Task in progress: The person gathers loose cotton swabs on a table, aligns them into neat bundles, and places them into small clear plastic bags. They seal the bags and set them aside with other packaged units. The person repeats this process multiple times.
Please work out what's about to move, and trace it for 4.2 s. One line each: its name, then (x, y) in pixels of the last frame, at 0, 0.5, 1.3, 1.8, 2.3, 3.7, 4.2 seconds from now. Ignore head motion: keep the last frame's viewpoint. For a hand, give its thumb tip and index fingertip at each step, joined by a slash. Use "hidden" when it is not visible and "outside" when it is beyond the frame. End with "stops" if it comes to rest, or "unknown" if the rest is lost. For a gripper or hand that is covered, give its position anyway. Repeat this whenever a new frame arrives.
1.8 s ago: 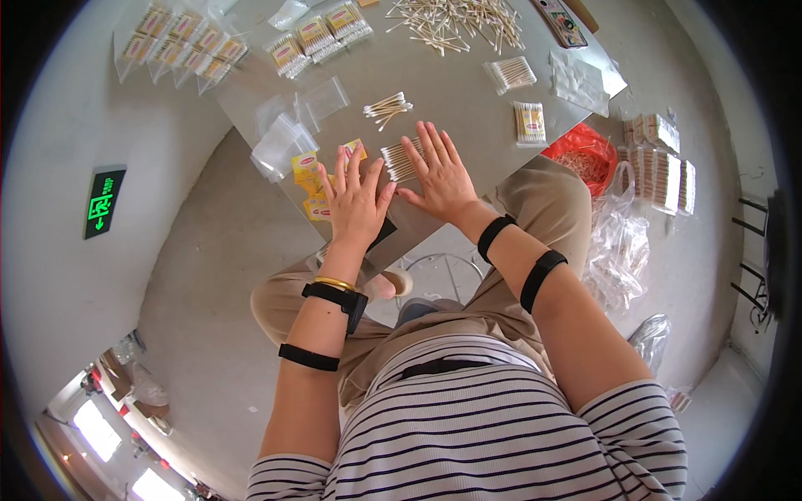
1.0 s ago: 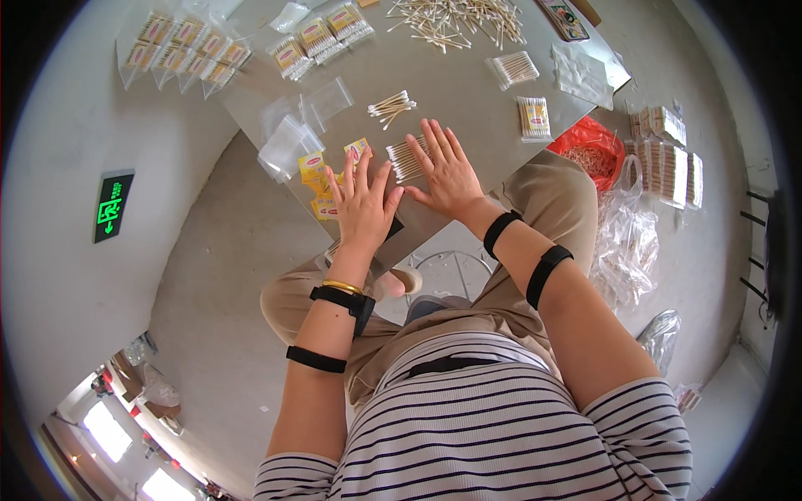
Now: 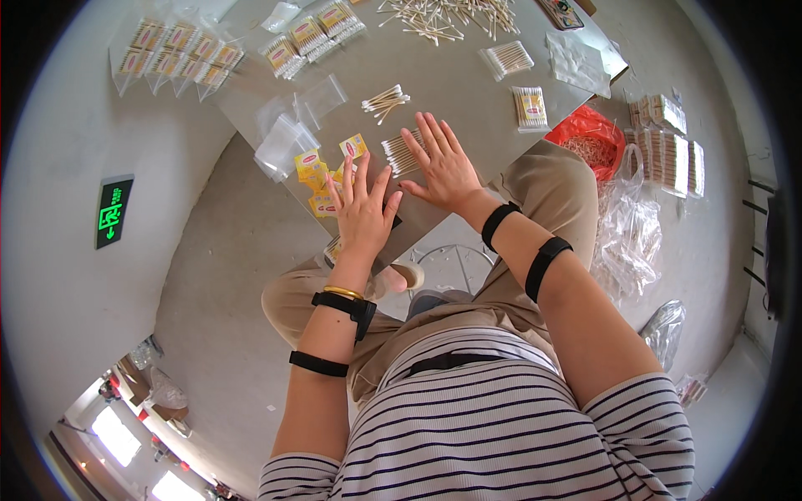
left hand: (399, 192)/(388, 167) (401, 198)/(388, 171) (401, 160)/(390, 137) (393, 158)/(379, 127) (395, 177)/(377, 149) (399, 186)/(382, 160) (401, 190)/(383, 163)

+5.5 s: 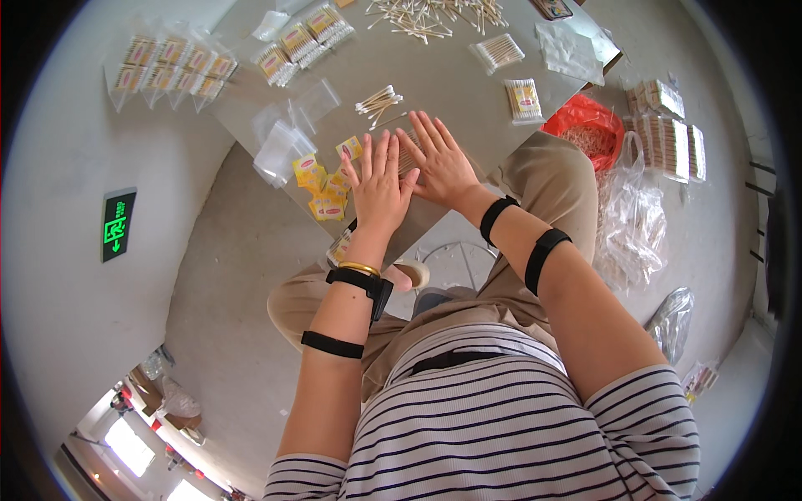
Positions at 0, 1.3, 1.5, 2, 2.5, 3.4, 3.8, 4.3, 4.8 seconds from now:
bunch of cotton swabs: (403, 158) (408, 163) (408, 163) (412, 163) (389, 198) (368, 227) (367, 228) (376, 222) hidden
left hand: (415, 170)/(392, 137) (428, 178)/(380, 149) (423, 178)/(376, 148) (428, 176)/(394, 143) (318, 246)/(307, 239) (322, 232)/(345, 227) (311, 246)/(335, 239) (332, 244)/(346, 250) (334, 242)/(350, 243)
right hand: (400, 178)/(398, 128) (411, 185)/(408, 138) (411, 186)/(408, 137) (411, 186)/(407, 136) (397, 226)/(383, 173) (380, 255)/(360, 207) (382, 247)/(368, 196) (390, 247)/(371, 198) (378, 258)/(363, 209)

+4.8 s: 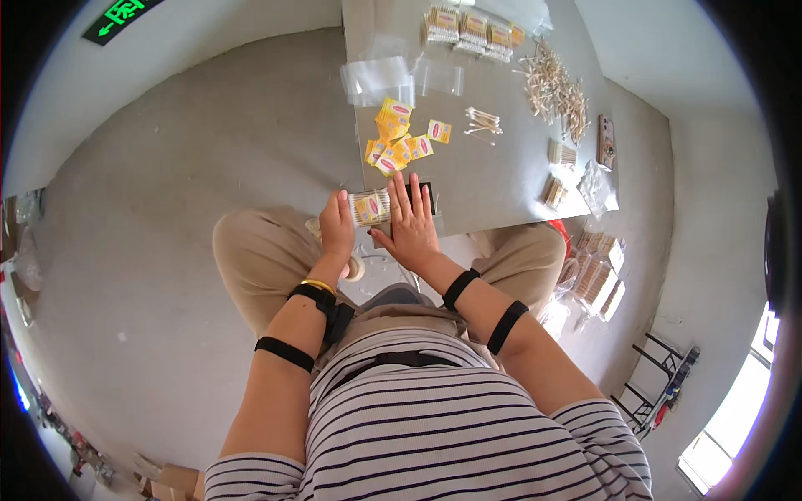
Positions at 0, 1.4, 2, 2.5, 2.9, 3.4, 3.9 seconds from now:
small bunch of loose cotton swabs: (484, 121) (470, 153) (479, 152) (480, 145) stops
left hand: (340, 191)/(344, 201) (447, 201)/(443, 190) (467, 171)/(471, 127) (462, 145)/(468, 125) (454, 146)/(453, 143) stops
right hand: (369, 232)/(391, 181) (444, 176)/(468, 140) (486, 174)/(503, 155) stops

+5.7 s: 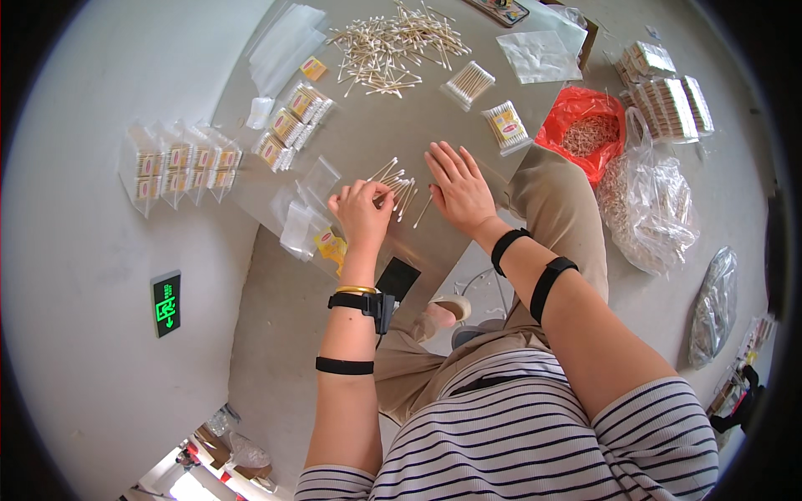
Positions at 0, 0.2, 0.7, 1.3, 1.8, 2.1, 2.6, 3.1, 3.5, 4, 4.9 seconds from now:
small bunch of loose cotton swabs: (393, 189) (395, 189) (393, 190) (392, 189) (398, 192) (401, 187) (408, 188) (418, 198) (411, 203) stops
left hand: (385, 193)/(380, 191) (380, 181)/(375, 171) (378, 184)/(373, 181) (372, 178)/(367, 177) (386, 191)/(379, 178) (436, 210)/(393, 184) (435, 202)/(393, 177) (446, 227)/(406, 198) (430, 232)/(381, 215) unknown

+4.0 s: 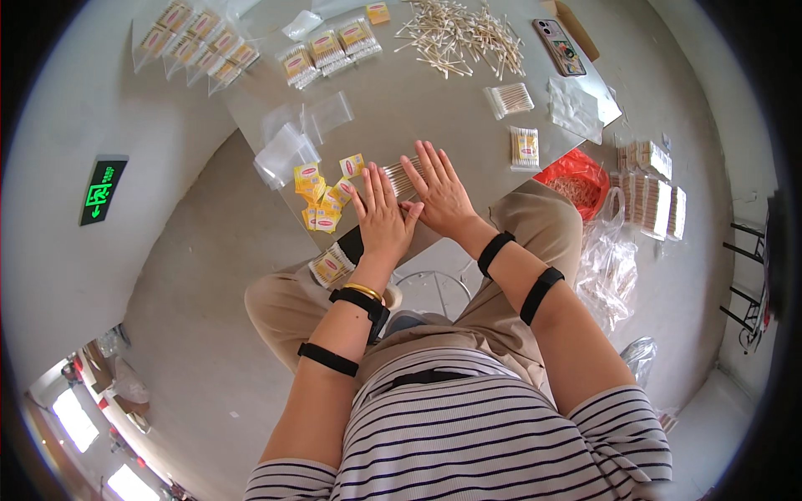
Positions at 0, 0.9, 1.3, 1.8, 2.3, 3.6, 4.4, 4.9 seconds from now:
small bunch of loose cotton swabs: (400, 179) (404, 181) (404, 178) (416, 175) (404, 178) (399, 180) stops
right hand: (401, 202)/(404, 156) (400, 200)/(406, 155) (397, 193)/(404, 150) (424, 197)/(427, 151) (410, 199)/(406, 151) (400, 200)/(396, 158) unknown

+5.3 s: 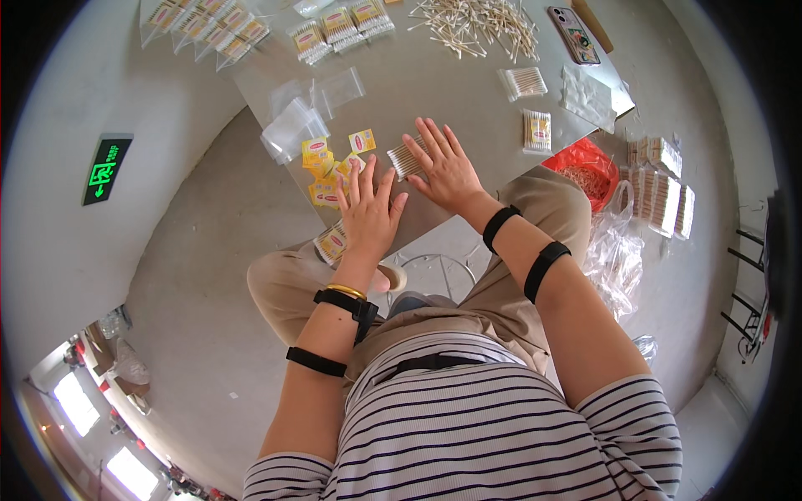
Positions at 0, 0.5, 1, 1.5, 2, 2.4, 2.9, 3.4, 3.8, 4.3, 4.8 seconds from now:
small bunch of loose cotton swabs: (406, 159) (406, 158) (405, 157) (406, 157) (379, 206) (369, 214) (361, 222) (366, 221) (370, 218) hidden hidden
left hand: (404, 195)/(390, 170) (406, 200)/(393, 172) (406, 203)/(393, 174) (386, 180)/(362, 155) (312, 237)/(304, 232) (311, 222)/(333, 228) (312, 223)/(334, 222) (300, 229)/(325, 229) (316, 230)/(331, 240) (321, 233)/(335, 240) (309, 237)/(326, 242)

